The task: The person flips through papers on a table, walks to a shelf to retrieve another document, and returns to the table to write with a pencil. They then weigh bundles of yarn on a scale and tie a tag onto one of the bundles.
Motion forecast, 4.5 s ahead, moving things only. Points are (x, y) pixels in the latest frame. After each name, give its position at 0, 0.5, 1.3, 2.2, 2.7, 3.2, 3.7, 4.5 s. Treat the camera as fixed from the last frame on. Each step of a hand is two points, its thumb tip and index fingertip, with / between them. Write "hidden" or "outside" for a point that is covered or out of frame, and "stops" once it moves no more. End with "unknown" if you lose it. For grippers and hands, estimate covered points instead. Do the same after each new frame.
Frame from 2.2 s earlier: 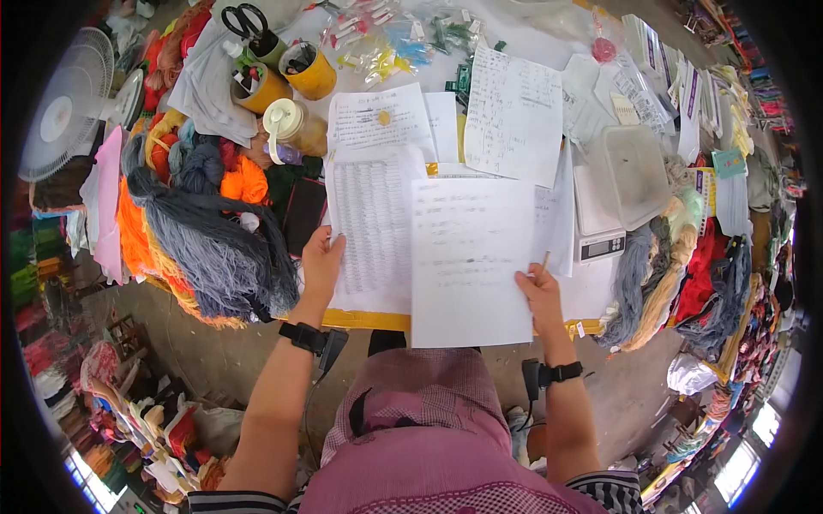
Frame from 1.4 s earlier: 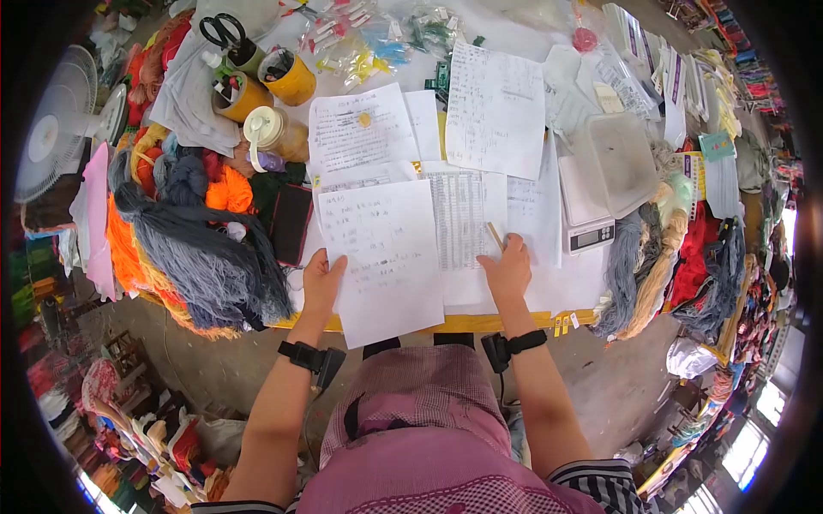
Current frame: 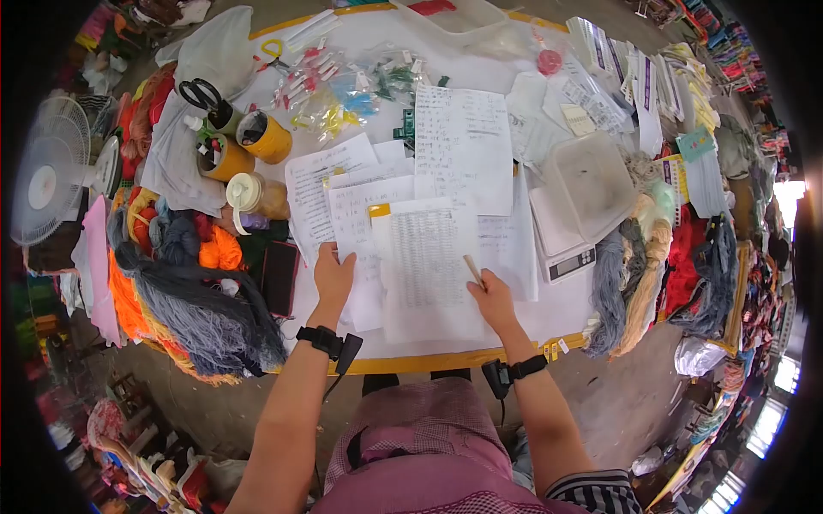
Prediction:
handwritten note sheet: (361, 244) (366, 244) (365, 232) (358, 220) (282, 283) (545, 342) (699, 400) (699, 458)
printed table sheet with bright yellow tape: (428, 267) (440, 285) (426, 297) (435, 267) (441, 252) hidden hidden hidden
wooden pencil: (473, 271) (488, 286) (471, 289) (484, 254) (460, 257) hidden hidden hidden
left hand: (351, 255)/(337, 248) (348, 245)/(337, 251) (351, 254)/(338, 247) (328, 246)/(322, 250) (191, 296)/(188, 283) (476, 362)/(479, 349) (702, 387)/(703, 383) (711, 438)/(709, 438)
right hand: (470, 284)/(483, 288) (482, 302)/(491, 304) (466, 305)/(470, 307) (473, 266)/(473, 266) (462, 302)/(465, 288) (598, 421)/(600, 412) (667, 443)/(669, 438) (689, 480)/(687, 477)

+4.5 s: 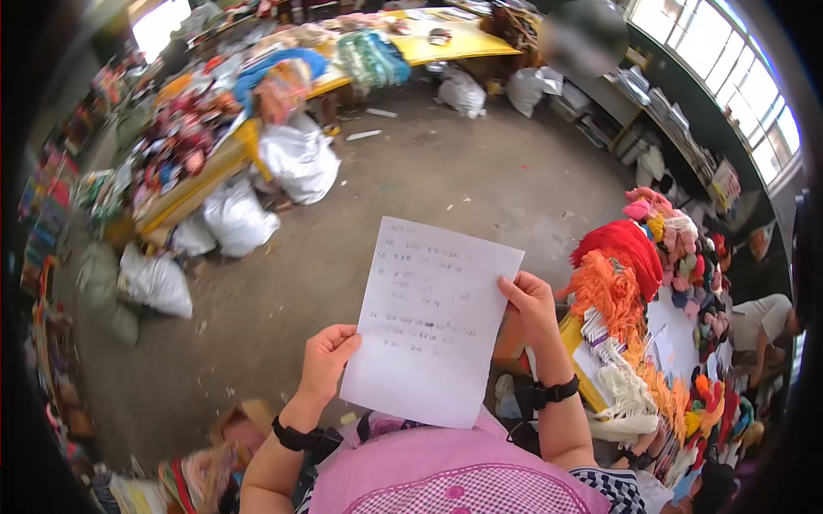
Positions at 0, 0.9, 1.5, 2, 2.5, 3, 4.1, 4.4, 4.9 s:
handwritten note sheet: (431, 321) (559, 113) (590, 87) (602, 73) (606, 67) (602, 62) (562, 45) stops
left hand: (358, 335)/(363, 329) (538, 73)/(538, 76) (577, 58)/(577, 60) (588, 49)/(588, 51) (597, 48)/(597, 49) (596, 43)/(596, 45) (562, 31)/(562, 32) (559, 31)/(558, 33) (568, 29)/(567, 28)
right hand: (505, 274)/(496, 281) (598, 87)/(596, 91) (616, 71)/(615, 73) (621, 58)/(620, 61) (624, 56)/(623, 58) (619, 52)/(618, 53) (599, 43)/(598, 42) (596, 45)/(593, 41) (592, 47)/(586, 43)

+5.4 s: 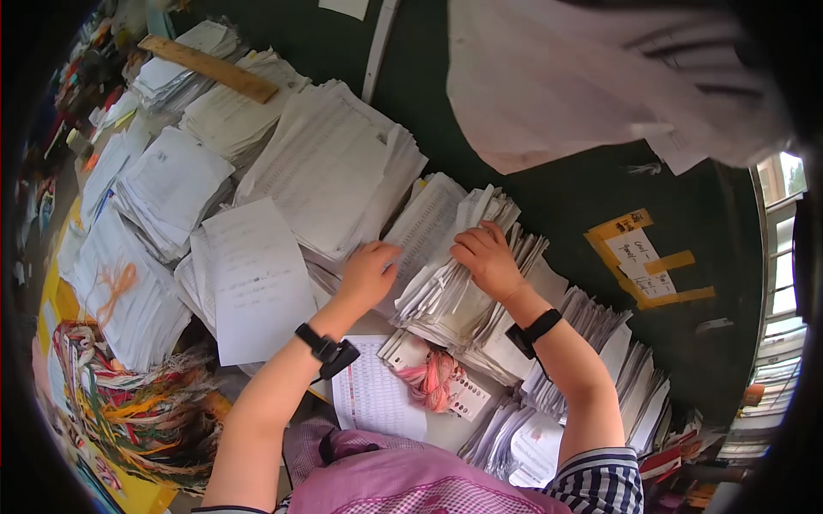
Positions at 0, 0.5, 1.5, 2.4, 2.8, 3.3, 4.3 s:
thick sheaf of worn papers: (457, 267) (455, 265) (455, 267) (456, 267) (457, 268) (463, 269) (479, 277)
left hand: (394, 268)/(401, 256) (404, 246)/(396, 220) (404, 250)/(405, 241) (415, 254)/(415, 244) (416, 255)/(415, 239) (424, 255)/(423, 237) (436, 259)/(432, 245)
right hand: (470, 261)/(460, 253) (473, 262)/(458, 252) (471, 264)/(462, 253) (472, 269)/(466, 259) (469, 267)/(461, 254) (480, 268)/(469, 254) (485, 272)/(465, 250)

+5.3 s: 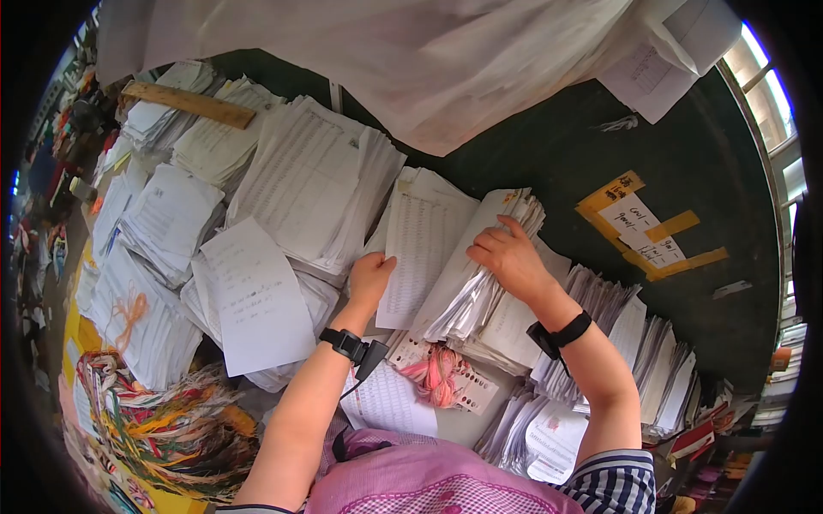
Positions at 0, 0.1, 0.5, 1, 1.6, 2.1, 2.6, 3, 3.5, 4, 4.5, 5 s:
handwritten note sheet: (257, 298) (257, 298) (257, 298) (257, 298) (257, 298) (257, 298) (257, 298) (252, 260) (177, 391) outside hidden hidden
printed table sheet with pale tape corner: (418, 257) (418, 257) (428, 243) (424, 238) (431, 234) (415, 249) (274, 303) (292, 311) (250, 431) outside outside hidden
thick sheaf of worn papers: (476, 267) (476, 267) (473, 267) (474, 269) (471, 272) (483, 266) (432, 245) (432, 245) (432, 245) (432, 245) hidden hidden
left hand: (393, 260)/(386, 271) (393, 259)/(388, 270) (441, 260)/(435, 264) (396, 249)/(393, 232) (406, 257)/(411, 236) (385, 261)/(374, 270) (232, 313)/(219, 308) (246, 305)/(234, 299) (200, 452)/(203, 439) outside unknown
right hand: (490, 257)/(482, 257) (489, 259)/(480, 256) (480, 261)/(478, 259) (495, 261)/(484, 253) (493, 263)/(483, 256) (496, 257)/(483, 255) (351, 316)/(346, 288) (332, 314)/(341, 302) (318, 422)/(318, 414) outside outside unknown

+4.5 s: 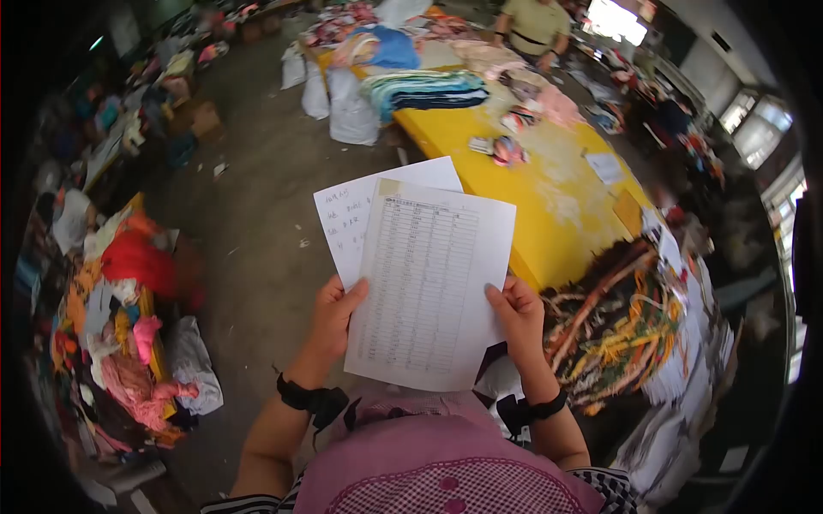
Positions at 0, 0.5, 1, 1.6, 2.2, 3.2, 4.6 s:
handwritten note sheet: (360, 225) (226, 149) (179, 124) (148, 108) (120, 126) (88, 163) (92, 186)
printed table sheet with pale tape corner: (431, 285) (274, 139) (207, 107) (169, 90) (134, 108) (96, 153) (93, 176)
left hand: (361, 280)/(371, 270) (238, 161)/(239, 159) (181, 124)/(186, 123) (152, 103)/(154, 103) (121, 121)/(124, 121) (88, 160)/(89, 161) (96, 172)/(94, 170)
right hand: (487, 284)/(485, 282) (310, 122)/(313, 121) (228, 90)/(233, 92) (183, 78)/(186, 78) (143, 96)/(144, 96) (101, 145)/(102, 146) (92, 163)/(92, 162)

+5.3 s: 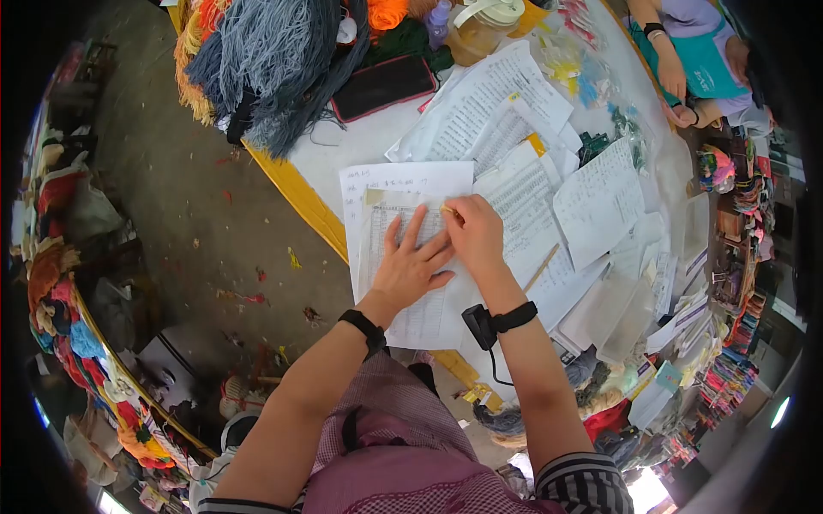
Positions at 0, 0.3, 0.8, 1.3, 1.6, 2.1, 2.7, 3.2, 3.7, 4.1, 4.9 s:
printed table sheet with bright yellow tape: (521, 212) (521, 212) (521, 212) (521, 212) (521, 212) (521, 212) (521, 212) (521, 212) (525, 205) (501, 225) (499, 212)
printed table sheet with pale tape corner: (414, 270) (416, 271) (414, 269) (414, 269) (413, 269) (421, 271) (427, 281) (483, 328) (520, 317) (540, 322) (546, 236)
small yellow eraser: (446, 209) (444, 196) (446, 206) (447, 212) (449, 209) (520, 70) hidden hidden hidden hidden hidden
left hand: (451, 274)/(453, 248) (452, 273)/(454, 249) (450, 274)/(452, 249) (452, 274)/(452, 248) (450, 274)/(454, 246) (447, 275)/(460, 238) (382, 256)/(372, 236) (456, 279)/(457, 274) (502, 205)/(507, 185) (490, 200)/(489, 176) (464, 153)/(479, 123)
right hand: (449, 213)/(452, 209) (450, 199)/(452, 201) (447, 212)/(452, 210) (448, 214)/(453, 213) (450, 210)/(455, 208) (496, 125)/(504, 102) (499, 346)/(504, 331) (523, 346)/(523, 335) (545, 343)/(547, 343) (560, 353)/(563, 349) (556, 244)/(553, 242)

